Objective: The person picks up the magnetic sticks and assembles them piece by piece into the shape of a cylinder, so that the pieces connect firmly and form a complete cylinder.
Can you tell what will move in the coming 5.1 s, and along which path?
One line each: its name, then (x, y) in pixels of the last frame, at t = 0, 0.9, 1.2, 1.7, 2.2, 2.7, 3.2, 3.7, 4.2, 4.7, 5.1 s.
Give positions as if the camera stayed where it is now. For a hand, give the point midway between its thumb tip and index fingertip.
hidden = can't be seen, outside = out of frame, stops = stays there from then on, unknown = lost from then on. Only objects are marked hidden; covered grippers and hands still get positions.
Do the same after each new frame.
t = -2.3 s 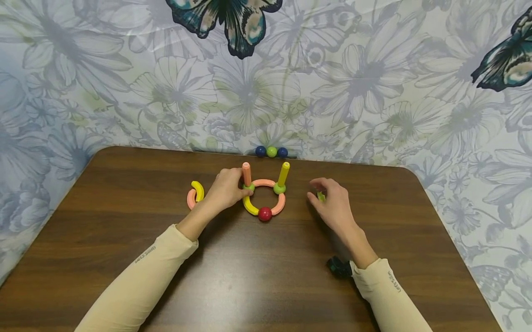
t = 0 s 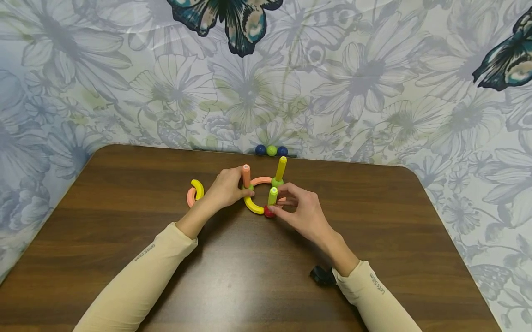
dark blue magnetic ball: (283, 151) (283, 151) (283, 151) (281, 151) (283, 150) (291, 150) (285, 156) (281, 159) (272, 161) stops
right hand: (265, 203) (290, 161) (279, 152) (273, 150) (275, 150) (284, 149) (281, 155) (276, 159) (281, 153) (273, 149) (261, 151)

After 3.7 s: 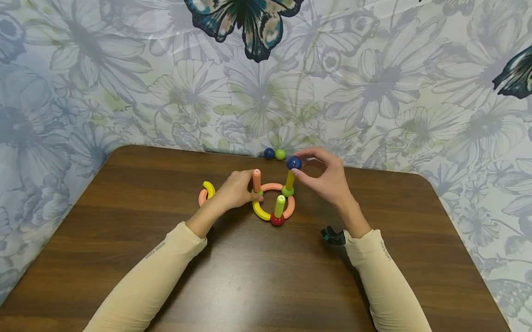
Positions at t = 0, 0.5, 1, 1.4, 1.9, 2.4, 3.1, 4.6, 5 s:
light green magnetic ball: (280, 154) (280, 154) (280, 154) (280, 154) (283, 155) (283, 154) (300, 164) (279, 193) (275, 195)
right hand: (289, 164) (294, 158) (285, 153) (272, 154) (275, 155) (275, 154) (292, 162) (277, 188) (294, 175)

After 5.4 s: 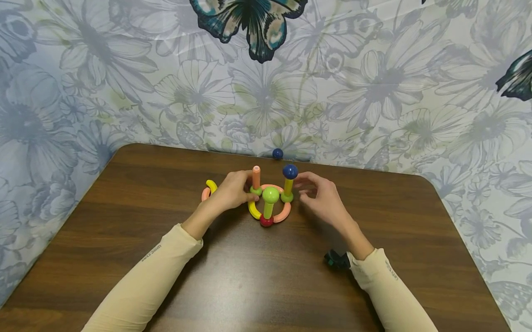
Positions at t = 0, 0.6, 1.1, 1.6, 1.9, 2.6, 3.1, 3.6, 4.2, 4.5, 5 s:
magnetic ring base with upright sticks: (270, 204) (273, 208) (275, 213) (275, 213) (275, 211) (282, 202) (283, 199) (283, 196) (281, 194) (282, 194) (282, 199)
light green straight magnetic stick: (269, 211) (265, 212) (261, 218) (261, 218) (261, 216) (264, 198) (265, 195) (266, 188) (264, 180) (265, 178) (265, 175)
dark blue magnetic ball: (290, 172) (296, 180) (298, 189) (298, 190) (298, 190) (303, 183) (304, 181) (303, 178) (300, 177) (296, 172) (254, 164)
light green magnetic ball: (271, 196) (266, 197) (259, 204) (259, 205) (259, 202) (262, 184) (264, 180) (265, 173) (263, 163) stops
pink curved magnetic stick: hidden hidden hidden hidden hidden (227, 194) (237, 189) (246, 183) (250, 176) (257, 179) (261, 182)
left hand: (251, 194) (256, 195) (260, 196) (254, 195) (252, 193) (218, 186) (235, 187) (243, 181) (249, 175) (253, 176) (257, 179)
right hand: (291, 187) (288, 190) (275, 189) (261, 190) (263, 191) (273, 183) (276, 181) stops

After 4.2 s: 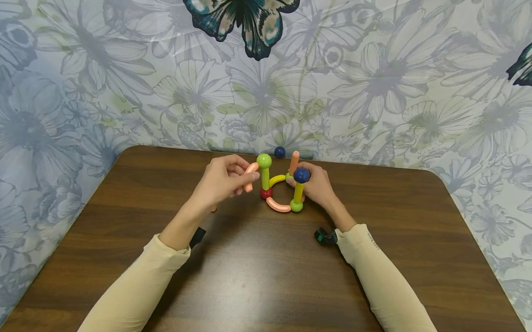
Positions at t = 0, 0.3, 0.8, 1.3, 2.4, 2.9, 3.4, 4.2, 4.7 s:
magnetic ring base with upright sticks: (283, 193) (284, 192) (284, 198) (282, 197) (283, 199) (284, 199) (284, 200) (291, 202) (298, 207)
light green straight magnetic stick: (265, 179) (266, 177) (266, 174) (266, 174) (261, 174) (257, 181) (257, 182) (266, 185) (277, 183)
dark blue magnetic ball: (302, 175) (298, 170) (254, 164) (199, 155) (199, 155) hidden hidden hidden hidden
light green magnetic ball: (264, 161) (265, 160) (265, 160) (264, 159) (254, 162) (244, 165) (242, 165) (255, 168) (272, 172)
pink curved magnetic stick: (249, 175) (257, 179) (261, 182) (261, 181) (256, 183) (247, 184) (247, 185) (256, 189) (275, 194)
left hand: (248, 175) (253, 176) (257, 179) (256, 179) (252, 182) (245, 186) (247, 186) (254, 191) (275, 197)
right hand: (283, 175) (283, 175) (280, 177) (281, 177) (280, 193) (279, 193) (277, 195) (286, 203) (294, 208)

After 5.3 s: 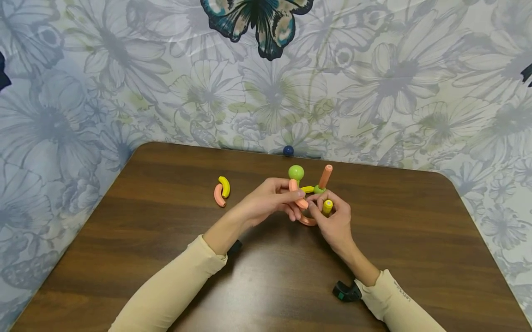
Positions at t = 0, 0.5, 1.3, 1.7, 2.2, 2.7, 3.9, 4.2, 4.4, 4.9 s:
dark blue magnetic ball: (288, 151) (288, 151) (288, 151) (288, 151) (288, 151) (289, 151) (327, 152) (328, 158) stops
left hand: (296, 199) (299, 201) (291, 204) (287, 204) (275, 175) (285, 150) (322, 151) (323, 157) (323, 157) (318, 149)
right hand: (307, 207) (309, 206) (308, 201) (315, 206) (314, 212) (316, 213) (318, 212) stops

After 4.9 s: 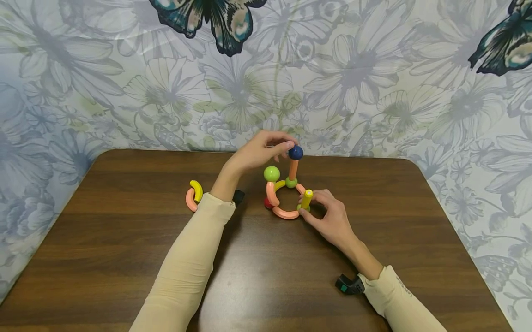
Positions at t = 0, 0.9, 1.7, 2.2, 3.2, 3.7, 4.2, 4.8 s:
magnetic ring base with upright sticks: (288, 199) (289, 199) (289, 200) (284, 202) (280, 204) (280, 205) (273, 203) (268, 204)
light green straight magnetic stick: hidden hidden (270, 196) (264, 199) (264, 200) (264, 200) (256, 197) (247, 192)
light green magnetic ball: (272, 173) (272, 173) (273, 176) (267, 180) (261, 182) (260, 183) (252, 180) (243, 175)
pink curved magnetic stick: (271, 195) (271, 195) (274, 197) (269, 201) (258, 202) (258, 203) (249, 199) (238, 193)
dark blue magnetic ball: (295, 152) (293, 152) (292, 153) (286, 154) (282, 157) (280, 157) (277, 156) (274, 156)
pink curved magnetic stick: (190, 200) (190, 200) (180, 201) (230, 168) (263, 164) (262, 162) (257, 160) (254, 158)
left hand: (288, 145) (189, 182) (177, 197) (227, 163) (260, 160) (248, 172) (231, 203) (237, 203)
right hand: (293, 206) (296, 204) (296, 204) (290, 205) (287, 210) (286, 210) (279, 210) (270, 214)

